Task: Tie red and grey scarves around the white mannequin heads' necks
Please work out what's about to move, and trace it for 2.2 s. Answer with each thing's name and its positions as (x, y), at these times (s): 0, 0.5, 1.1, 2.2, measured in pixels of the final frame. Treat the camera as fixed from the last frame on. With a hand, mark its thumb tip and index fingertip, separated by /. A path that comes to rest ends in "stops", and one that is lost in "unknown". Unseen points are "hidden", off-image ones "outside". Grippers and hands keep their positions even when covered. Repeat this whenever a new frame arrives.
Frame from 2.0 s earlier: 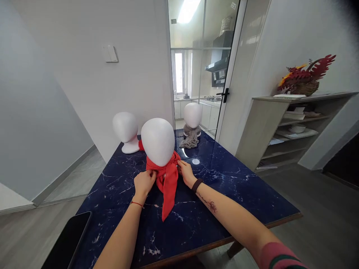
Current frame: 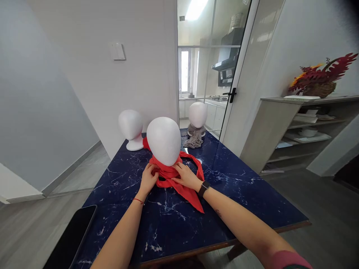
red scarf: (168, 174) (165, 170) (165, 175) (166, 183)
left hand: (156, 172)/(160, 169) (147, 168)/(145, 159) (158, 175)/(158, 172) (156, 167)/(156, 177)
right hand: (172, 179)/(170, 167) (182, 168)/(177, 164) (176, 173)/(171, 167) (181, 181)/(176, 170)

